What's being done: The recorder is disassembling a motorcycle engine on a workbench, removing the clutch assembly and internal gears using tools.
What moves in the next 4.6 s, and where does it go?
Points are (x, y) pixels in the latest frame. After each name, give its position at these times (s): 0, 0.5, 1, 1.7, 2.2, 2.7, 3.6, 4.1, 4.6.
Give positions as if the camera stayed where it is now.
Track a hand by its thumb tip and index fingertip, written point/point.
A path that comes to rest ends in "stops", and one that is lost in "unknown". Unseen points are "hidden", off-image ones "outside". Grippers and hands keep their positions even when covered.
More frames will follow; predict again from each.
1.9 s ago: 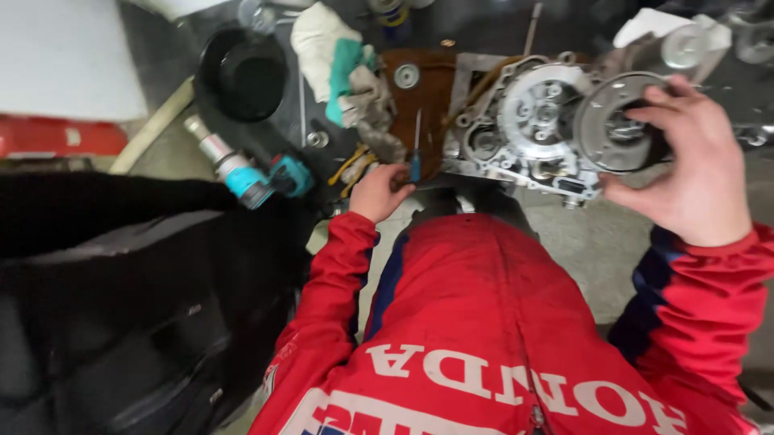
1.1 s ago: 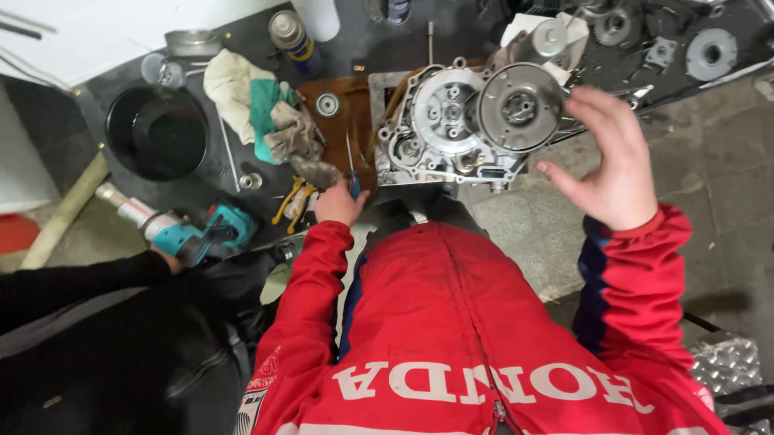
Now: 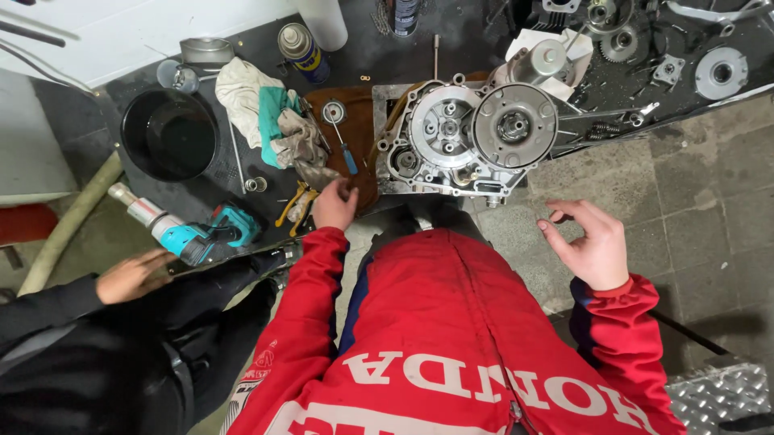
clutch coil spring: hidden hidden hidden hidden (605, 117) (662, 43) (401, 125) (398, 134) (377, 150)
left hand: (355, 189)/(345, 182) (352, 199)/(343, 189) (379, 196)/(372, 185) (404, 214)/(396, 207) (424, 216)/(417, 206) (459, 187)/(449, 166) (414, 142)/(382, 104) (417, 145)/(403, 116) (398, 163)/(383, 140)
right hand: (543, 222)/(551, 206) (525, 255)/(525, 255) (548, 198)/(551, 195) (589, 130)/(588, 109) (595, 122)/(603, 112) (663, 69)/(666, 55) (426, 126)/(431, 117) (231, 142)/(221, 113) (672, 203)/(671, 208)

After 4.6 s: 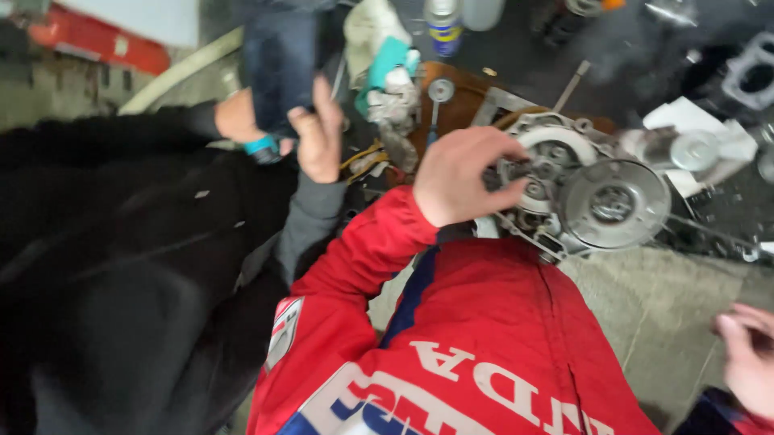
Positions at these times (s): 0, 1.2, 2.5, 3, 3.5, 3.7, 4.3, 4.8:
clutch coil spring: (518, 169) (521, 178) hidden (510, 131) stops
clutch coil spring: hidden hidden hidden (704, 240) (690, 263) (656, 267) (551, 174) (546, 169)
left hand: (525, 188)/(526, 160) (512, 190)/(522, 175) (544, 179)/(556, 160) (567, 199)/(575, 190) (611, 264)/(636, 242) (591, 263)/(616, 244) (516, 174)/(526, 156) (506, 178)/(519, 157)
right hand: (726, 328)/(722, 331) (606, 298)/(603, 296) (673, 276)/(682, 280) (683, 246)/(697, 240) (648, 268)/(669, 250) (601, 260)/(622, 242) (689, 255)/(675, 248) outside

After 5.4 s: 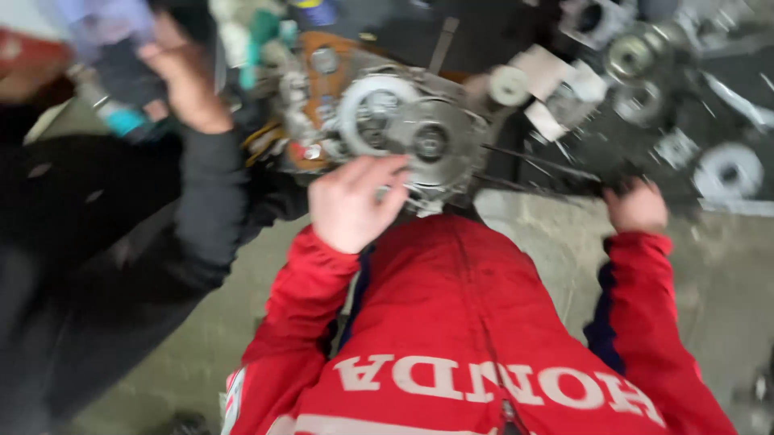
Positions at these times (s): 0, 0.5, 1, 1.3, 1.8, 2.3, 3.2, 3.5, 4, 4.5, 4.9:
round steel clutch drum: (432, 143) (432, 143) (432, 143) (432, 143) (432, 143) (432, 143) (432, 143) (432, 143) (448, 134) (489, 149) (481, 143)
clutch coil spring: (358, 141) (331, 134) stops
clutch coil spring: hidden (633, 185) (579, 195) (517, 207) (348, 96) (326, 90) (424, 106) stops
clutch coil spring: hidden hidden hidden hidden hidden hidden (523, 203) (476, 212) (351, 159) (442, 145) (450, 129)
left hand: (402, 173)/(402, 162) (407, 168)/(405, 158) (479, 192)/(492, 173) (494, 225)/(534, 209) (351, 104)/(352, 77) (324, 106)/(326, 91) (496, 228)/(518, 203) (469, 229)/(470, 211) (361, 163)/(352, 141) (430, 153)/(441, 133) (430, 164)/(438, 144)

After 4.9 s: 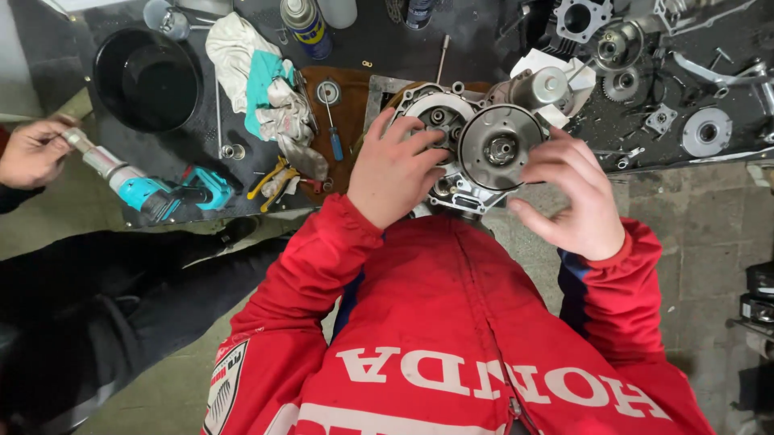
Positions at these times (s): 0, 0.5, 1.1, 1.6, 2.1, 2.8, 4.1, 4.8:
round steel clutch drum: (501, 147) (501, 147) (501, 147) (501, 147) (501, 147) (501, 147) (453, 156) (449, 155)
square clutch lifter plate with bearing: (660, 120) (660, 120) (660, 120) (686, 127) (670, 129) (455, 191) (388, 140) (393, 137)
left hand: (437, 172)/(443, 152) (336, 153)/(329, 146) (339, 206)/(330, 210) (394, 265)/(381, 251) (402, 237)/(388, 222) (445, 220)/(437, 194) (366, 157)/(395, 119) (383, 159)/(392, 123)
right hand: (514, 202)/(529, 177) (558, 226)/(567, 222) (593, 178)/(602, 175) (667, 148)/(691, 130) (665, 134)/(682, 130) (464, 194)/(481, 185) (436, 198)/(450, 138) (427, 198)/(423, 119)

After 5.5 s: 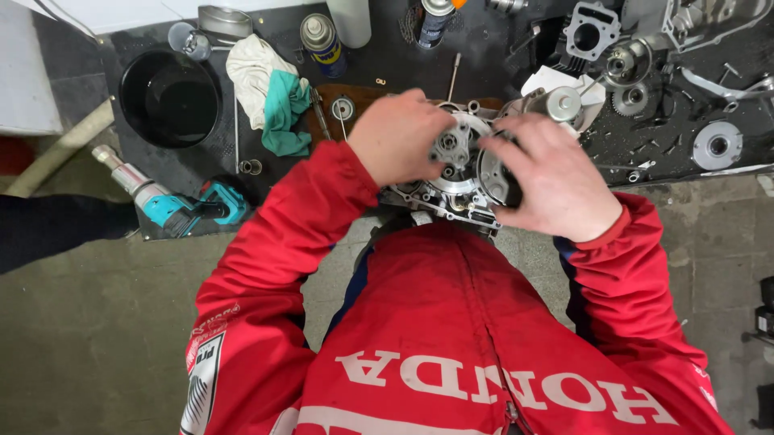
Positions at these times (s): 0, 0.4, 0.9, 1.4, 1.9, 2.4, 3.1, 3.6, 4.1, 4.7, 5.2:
round steel clutch drum: (518, 167) (521, 162) (520, 161) (522, 161) (521, 163) (522, 163) (473, 191) stops
square clutch lifter plate with bearing: (450, 143) (463, 151) (466, 147) (465, 147) (466, 150) (466, 150) (427, 171) stops
small dark bolt: hidden hidden hidden hidden hidden hidden hidden hidden (660, 182) (681, 185) (607, 242)
left hand: (437, 167)/(447, 128) (445, 176)/(455, 146) (457, 172)/(455, 142) (456, 177)/(465, 121) (458, 179)/(468, 127) (449, 180)/(459, 125) (461, 188)/(474, 140) (467, 201)/(463, 179) (534, 245)/(531, 234) (594, 243)/(597, 232) (615, 255)/(616, 241)
right hand: (493, 203)/(492, 133) (496, 207)/(509, 129) (497, 203)/(510, 124) (499, 204)/(512, 127) (499, 206)/(510, 129) (501, 205)/(512, 131) (578, 254)/(594, 247) (591, 252)/(595, 252) (656, 184)/(660, 176) (665, 185)/(670, 179) (608, 238)/(616, 233)

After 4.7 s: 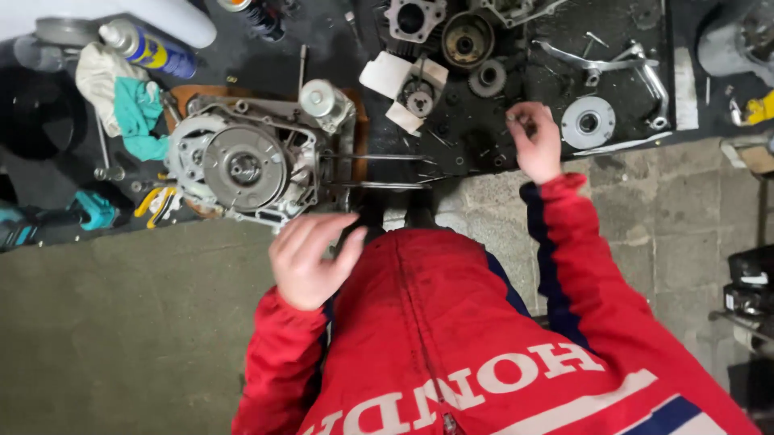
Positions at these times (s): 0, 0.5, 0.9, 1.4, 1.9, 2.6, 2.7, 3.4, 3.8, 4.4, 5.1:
small dark bolt: (522, 120) (384, 217) (144, 204) (165, 189) (171, 191) (173, 179) (174, 177) hidden hidden hidden hidden
small dark bolt: hidden hidden hidden hidden hidden hidden (543, 142) (362, 235) (189, 233) (184, 214) (181, 212)
left hand: (355, 226)/(345, 216) (380, 232)/(375, 218) (158, 203)/(152, 193) (173, 195)/(163, 186) (167, 202)/(161, 193) (172, 189)/(170, 175) (175, 186)/(167, 173) (319, 270)/(327, 251) (193, 236)/(189, 230) (184, 213)/(179, 214) (181, 216)/(175, 207)
right hand: (509, 124)/(510, 117) (403, 209)/(396, 205) (394, 200)/(397, 187) (480, 187)/(488, 182) (514, 187)/(520, 185) (531, 145)/(536, 140) (536, 143)/(539, 138) (388, 235)/(384, 224) (376, 223)/(370, 206) (488, 166)/(497, 166) (508, 187)/(515, 180)

